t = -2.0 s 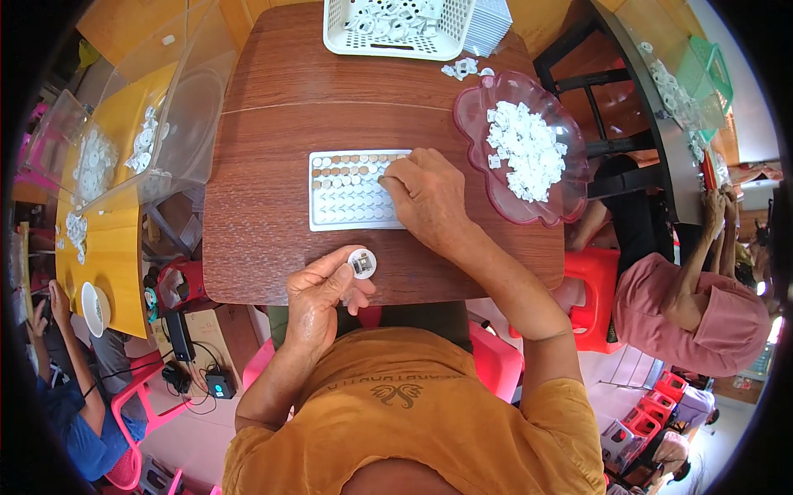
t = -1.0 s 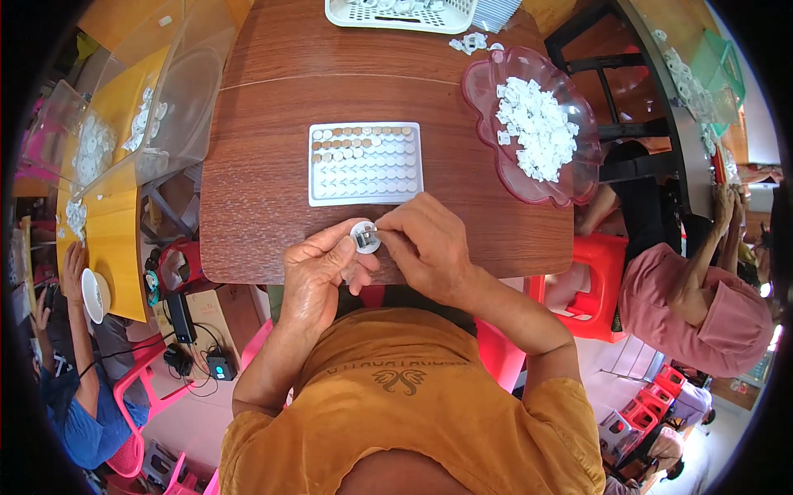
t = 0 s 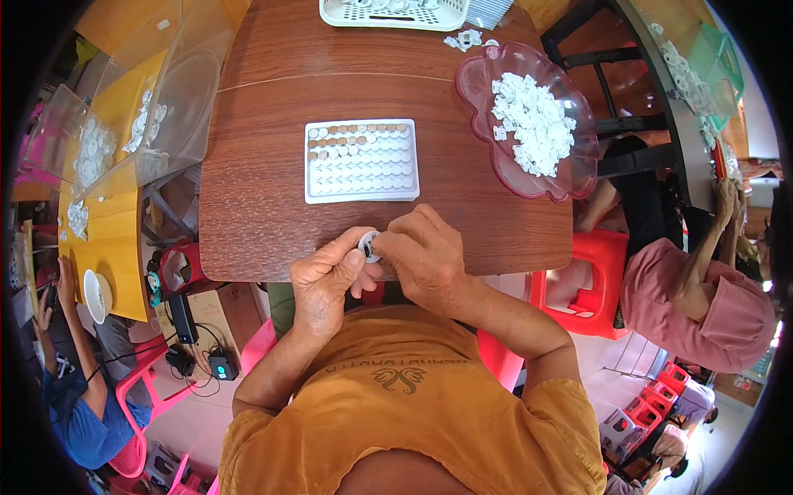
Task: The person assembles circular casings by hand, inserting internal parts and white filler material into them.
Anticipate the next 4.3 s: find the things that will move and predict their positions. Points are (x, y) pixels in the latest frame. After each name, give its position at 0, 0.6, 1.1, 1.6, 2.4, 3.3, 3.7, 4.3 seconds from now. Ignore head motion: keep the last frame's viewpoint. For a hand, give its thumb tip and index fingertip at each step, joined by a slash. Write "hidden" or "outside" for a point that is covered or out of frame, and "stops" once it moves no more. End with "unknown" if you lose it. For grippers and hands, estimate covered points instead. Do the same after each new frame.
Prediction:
round white plastic casing: (369, 246) (372, 245) (373, 231) (375, 240) (381, 239) (377, 245) (376, 232) (377, 229)
small white plastic cover: hidden hidden hidden hidden hidden (508, 134) (457, 180) (382, 229)
left hand: (362, 250)/(370, 230) (365, 251)/(373, 227) (366, 239)/(375, 213) (369, 237)/(379, 221) (373, 239)/(385, 223) (370, 236)/(378, 226) (374, 237)/(379, 220) (389, 254)/(382, 211)
right hand: (386, 255)/(385, 243) (380, 244)/(386, 235) (380, 230)/(389, 225) (428, 220)/(434, 213) (506, 135)/(499, 130) (515, 130)/(522, 127) (468, 172)/(464, 165) (396, 228)/(399, 220)

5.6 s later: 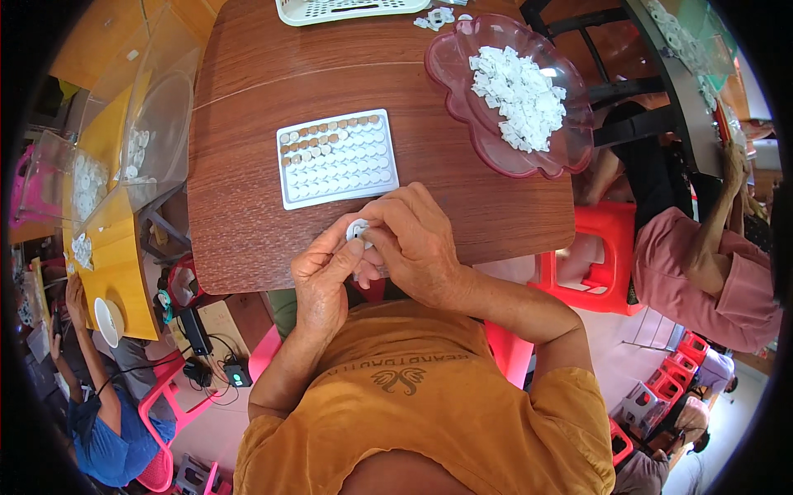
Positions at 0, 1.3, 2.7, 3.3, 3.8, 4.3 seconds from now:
round white plastic casing: (358, 233) (348, 249) hidden hidden hidden hidden
small white plastic cover: (361, 231) (351, 249) hidden hidden hidden hidden
round white plastic casing: hidden hidden hidden hidden (316, 76) (326, 196)
left hand: (360, 242)/(362, 213) (346, 248)/(348, 232) (256, 172)/(249, 144) (278, 158)/(276, 134) (281, 144)/(280, 119) (295, 192)/(325, 174)
right hand: (374, 227)/(371, 217) (363, 248)/(368, 243) outside outside (331, 74)/(338, 61) (341, 190)/(335, 177)

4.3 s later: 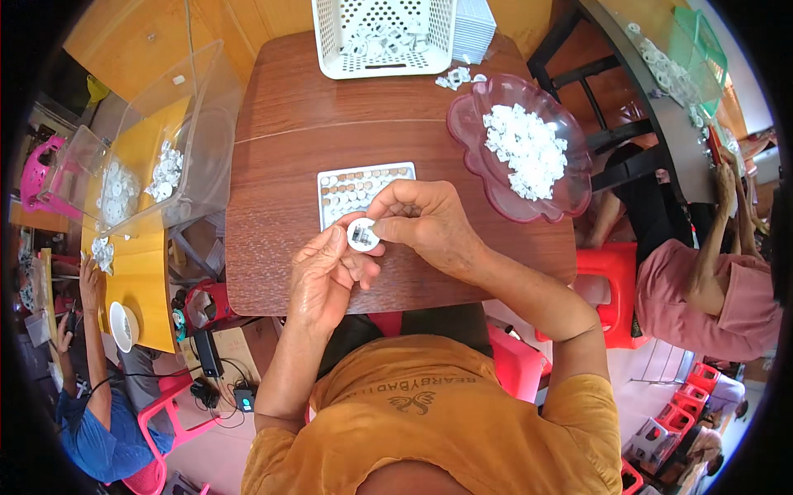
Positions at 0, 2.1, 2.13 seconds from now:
round white plastic casing: (362, 234) (361, 263) (360, 264)
left hand: (335, 228)/(360, 215) (338, 261)/(360, 249) (337, 261)/(359, 248)
right hand: (377, 229)/(371, 217) (377, 209)/(379, 204) (376, 212)/(380, 207)

